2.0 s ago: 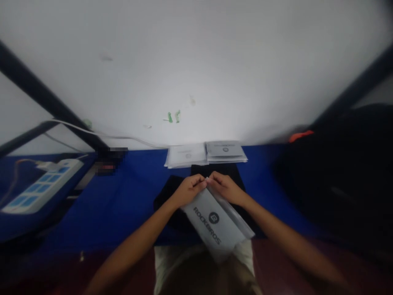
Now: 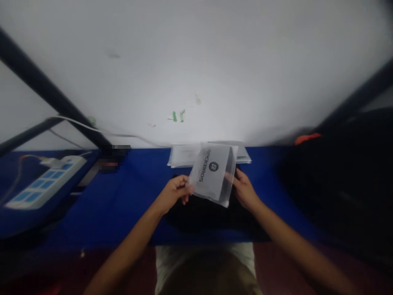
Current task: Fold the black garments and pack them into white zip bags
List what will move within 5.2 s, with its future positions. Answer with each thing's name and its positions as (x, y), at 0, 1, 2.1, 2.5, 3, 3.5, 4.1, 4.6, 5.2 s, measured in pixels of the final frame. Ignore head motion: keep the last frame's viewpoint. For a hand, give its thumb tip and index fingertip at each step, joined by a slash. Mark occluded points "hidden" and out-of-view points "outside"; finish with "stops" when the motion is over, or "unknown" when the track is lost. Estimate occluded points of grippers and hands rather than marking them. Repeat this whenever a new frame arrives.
frosted white ROCKBROS zip bag: (212, 173) (190, 154) stops
black garment: (213, 175) (222, 188) (228, 191) (222, 194) (217, 196) (222, 195) (219, 194) stops
left hand: (194, 186)/(191, 185) (179, 154)/(175, 152) (233, 192)/(226, 179) (206, 179)/(206, 176) (167, 187)/(166, 176) (199, 200)/(206, 197) (194, 166)/(193, 167) (199, 187)/(198, 181) (193, 218)/(190, 214)
right hand: (225, 173)/(222, 166) (229, 198)/(226, 187) (237, 180)/(234, 177) (238, 187)/(236, 179) (244, 190)/(240, 181) (251, 196)/(241, 186) (240, 164)/(239, 161) (237, 188)/(233, 182) (242, 204)/(238, 203)

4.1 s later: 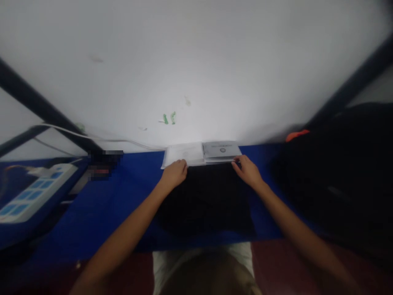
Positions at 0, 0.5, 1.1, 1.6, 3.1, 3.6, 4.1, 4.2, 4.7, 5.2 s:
frosted white ROCKBROS zip bag: (222, 150) (222, 150) (222, 150) (222, 150) (211, 195) (208, 229) (186, 204) (183, 204) (196, 212) (202, 179)
black garment: (212, 195) (212, 195) (207, 196) (215, 180) stops
black garment: hidden hidden hidden hidden (210, 197) (207, 230) (185, 205) (182, 206) (197, 213) (204, 180)
left hand: (187, 168)/(186, 169) (193, 189)/(192, 183) (186, 221)/(183, 217) (177, 208)/(168, 207) (174, 172)/(174, 167) (200, 181)/(198, 189) (175, 168)/(175, 174) (170, 167)/(170, 174) (186, 172)/(187, 179) (184, 181)/(183, 175)
right hand: (233, 163)/(233, 161) (231, 187)/(227, 182) (235, 204)/(231, 203) (226, 200)/(229, 201) (225, 182)/(222, 181) (206, 188)/(211, 194) (213, 197)/(219, 207) (216, 199)/(221, 211) (206, 213)/(201, 203) (209, 182)/(206, 176)

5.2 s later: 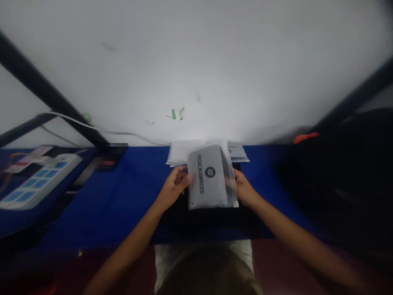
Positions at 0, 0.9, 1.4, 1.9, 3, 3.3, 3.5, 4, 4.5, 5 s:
frosted white ROCKBROS zip bag: (212, 176) (195, 151) (191, 151) stops
black garment: (213, 177) (223, 189) (229, 189) (229, 192) (219, 193) (219, 195) (222, 194) (219, 193) (220, 195) (226, 196)
left hand: (193, 177)/(191, 172) (182, 153)/(180, 156) (179, 151)/(173, 148) (218, 183)/(213, 183) (174, 183)/(178, 186) (163, 188)/(157, 193) (184, 190)/(183, 178) (195, 172)/(193, 171) (193, 183)/(191, 179) (191, 217)/(189, 211)
right hand: (219, 180)/(215, 174) (228, 178)/(223, 170) (228, 188)/(221, 179) (235, 183)/(229, 175) (237, 188)/(234, 175) (242, 188)/(237, 178) (242, 199)/(235, 182) (238, 175)/(234, 174) (230, 181)/(230, 178) (251, 207)/(248, 204)

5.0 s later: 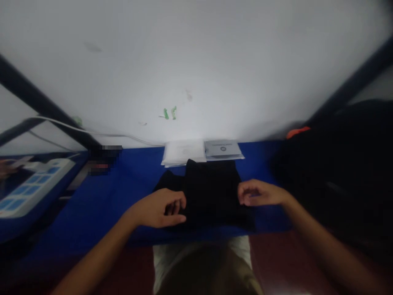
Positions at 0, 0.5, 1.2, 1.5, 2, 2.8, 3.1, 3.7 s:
frosted white ROCKBROS zip bag: (223, 150) (223, 150) (232, 143) (238, 175) (221, 216) (191, 199) (198, 204) (208, 185)
black garment: hidden hidden hidden (237, 176) (220, 217) (190, 202) (197, 207) (206, 186)
left hand: (184, 216)/(183, 211) (201, 202)/(204, 187) (203, 208)/(206, 185) (193, 176)/(196, 173) (206, 178)/(202, 186) (178, 168)/(175, 175) (186, 171)/(183, 177) (182, 165)/(182, 163)
right hand: (244, 204)/(242, 201) (239, 160)/(238, 163) (248, 141)/(249, 142) (242, 146)/(241, 148) (208, 174)/(214, 182) (219, 179)/(215, 180) (210, 194)/(207, 188) (213, 187)/(209, 186)

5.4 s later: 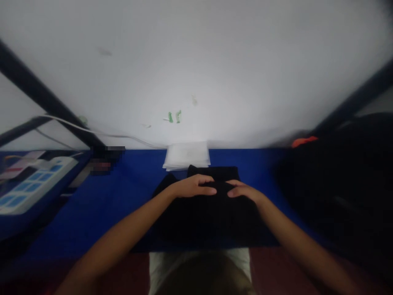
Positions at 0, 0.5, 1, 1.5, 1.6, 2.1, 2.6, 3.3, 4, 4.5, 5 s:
black garment: (218, 197) (225, 194) (217, 197) (213, 200) (215, 200) (212, 198) (212, 198) (214, 200) (211, 203) stops
left hand: (216, 192)/(216, 192) (238, 196)/(232, 181) (200, 181)/(199, 176) (175, 195)/(174, 184) (186, 206)/(194, 190) (190, 171)/(186, 174) (190, 189)/(186, 186) (189, 233)/(196, 216) (204, 205)/(205, 181) (206, 196)/(206, 174) (205, 194)/(205, 173)
right hand: (228, 195)/(222, 187) (238, 183)/(233, 178) (238, 194)/(235, 179) (243, 204)/(235, 186) (247, 205)/(235, 187) (235, 173)/(234, 173) (232, 186)/(229, 179) (237, 223)/(254, 226) (221, 199)/(225, 201) (208, 191)/(206, 172) (209, 189)/(206, 172)

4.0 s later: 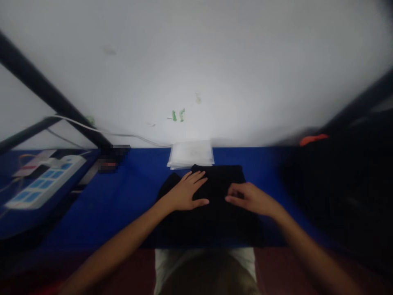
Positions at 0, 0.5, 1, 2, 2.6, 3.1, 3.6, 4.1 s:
left hand: (208, 203)/(209, 179) (211, 194)/(211, 172) stops
right hand: (226, 198)/(230, 199) (212, 189)/(211, 170) stops

